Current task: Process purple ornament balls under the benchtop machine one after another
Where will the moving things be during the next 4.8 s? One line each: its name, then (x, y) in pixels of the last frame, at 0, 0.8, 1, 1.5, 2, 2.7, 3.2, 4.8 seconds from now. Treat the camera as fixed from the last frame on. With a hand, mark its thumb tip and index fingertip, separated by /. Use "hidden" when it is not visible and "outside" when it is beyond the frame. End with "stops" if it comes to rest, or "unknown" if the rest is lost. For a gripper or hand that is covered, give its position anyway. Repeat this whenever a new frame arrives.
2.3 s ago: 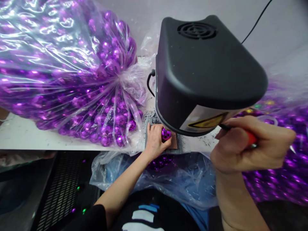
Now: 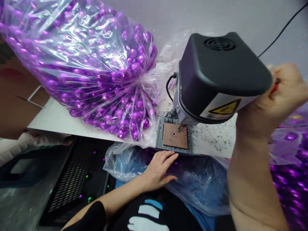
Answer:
red-handled drill press lever: (275, 87) (274, 84) (274, 83) (273, 81) (274, 82) (273, 82) (274, 81) (229, 143)
purple ornament ball: hidden hidden hidden (144, 114) (163, 137) (171, 131) (177, 133) (178, 134)
left hand: (170, 178)/(172, 157) (132, 135)/(126, 125) (141, 128)/(146, 120) (139, 120)/(135, 110) (157, 142)/(159, 129) (168, 136)/(164, 124) (174, 138)/(172, 129) (175, 138)/(175, 130)
right hand: (266, 65)/(251, 92) (261, 63)/(248, 86) (258, 63)/(246, 87) (255, 64)/(244, 86) (254, 65)/(245, 85) (257, 59)/(243, 85) (261, 59)/(243, 84) (220, 138)/(215, 140)

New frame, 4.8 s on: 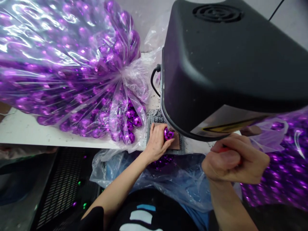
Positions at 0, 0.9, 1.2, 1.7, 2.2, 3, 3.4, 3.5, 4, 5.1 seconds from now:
red-handled drill press lever: (224, 151) (233, 149) (242, 135) (261, 108) (285, 73) (287, 75) (290, 75) (290, 75) (288, 75) (285, 76)
purple ornament ball: hidden hidden hidden hidden (133, 122) (156, 132) (161, 131) (163, 132) (169, 136) (150, 134)
left hand: (166, 140)/(166, 131) (167, 140)/(164, 130) (166, 146)/(161, 133) (138, 134)/(143, 128) (130, 122)/(133, 116) (148, 133)/(149, 125) (158, 136)/(155, 126) (160, 137)/(158, 126) (168, 140)/(163, 131) (139, 129)/(144, 128)
right hand: (214, 145)/(208, 146) (237, 135)/(218, 129) (292, 46)/(253, 85) (275, 44)/(250, 84) (267, 46)/(252, 85) (272, 44)/(252, 84) (286, 34)/(257, 83) (284, 33)/(255, 82) (280, 38)/(260, 84) (259, 44)/(265, 85)

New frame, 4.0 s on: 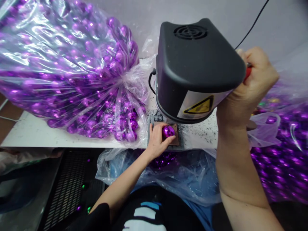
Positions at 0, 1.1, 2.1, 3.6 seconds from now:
red-handled drill press lever: (248, 73) (247, 73) (248, 72) (222, 140)
purple ornament ball: (168, 133) (150, 131) (166, 132) (168, 131)
left hand: (167, 137)/(163, 129) (140, 127)/(145, 127) (164, 135)/(161, 127) (167, 137)/(163, 127)
right hand: (235, 47)/(233, 81) (224, 52)/(237, 81) (233, 48)/(221, 78) (206, 135)/(204, 138)

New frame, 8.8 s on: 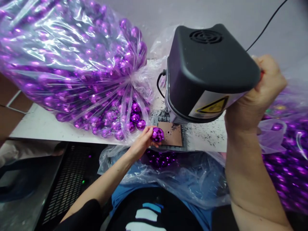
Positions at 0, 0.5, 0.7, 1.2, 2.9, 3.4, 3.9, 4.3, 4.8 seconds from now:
red-handled drill press lever: (260, 76) (261, 77) (260, 77) (261, 77) (224, 144) (227, 139) (231, 134) hidden hidden
purple ornament ball: (157, 135) (161, 128) (164, 128) (171, 131) (171, 132) (170, 132) (171, 132) (174, 155) hidden
left hand: (149, 130)/(152, 130) (158, 132)/(155, 123) (162, 132)/(159, 123) (168, 136)/(166, 126) (169, 137)/(168, 129) (170, 137)/(169, 129) (169, 136)/(167, 128) (173, 162)/(172, 147) (141, 127)/(139, 123)
right hand: (245, 57)/(233, 82) (245, 58)/(232, 81) (245, 58)/(233, 83) (256, 56)/(231, 81) (207, 139)/(206, 137) unknown

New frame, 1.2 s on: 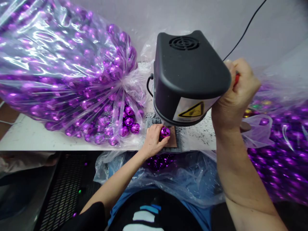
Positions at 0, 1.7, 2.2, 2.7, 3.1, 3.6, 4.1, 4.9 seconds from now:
red-handled drill press lever: (236, 80) (212, 143) (214, 139) (216, 134) hidden hidden hidden hidden
purple ornament ball: (165, 133) (165, 133) (164, 134) (165, 133) (169, 157) hidden hidden hidden
purple ornament ball: (135, 128) (135, 128) (135, 128) (135, 128) (135, 128) (138, 128) (138, 132) (161, 132)
left hand: (162, 137)/(160, 128) (164, 139)/(162, 131) (164, 139)/(162, 131) (164, 138)/(161, 130) (168, 163)/(166, 148) (135, 131)/(133, 127) (126, 130)/(133, 124) (159, 138)/(156, 127)
right hand: (228, 61)/(213, 84) (197, 140)/(196, 137) unknown

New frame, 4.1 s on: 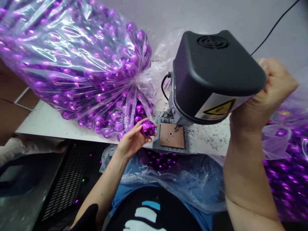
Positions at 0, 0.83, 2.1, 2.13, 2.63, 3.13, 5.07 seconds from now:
red-handled drill press lever: hidden hidden hidden hidden (222, 141) (206, 138) hidden
purple ornament ball: (148, 128) (170, 131) (173, 134) (173, 134) (173, 133) (173, 133) hidden
left hand: (137, 125)/(143, 121) (167, 137)/(165, 126) (172, 138)/(169, 131) (172, 138)/(169, 131) (173, 138)/(169, 129) (171, 137)/(168, 129) (130, 132)/(132, 125)
right hand: (250, 60)/(252, 88) (263, 53)/(242, 85) unknown

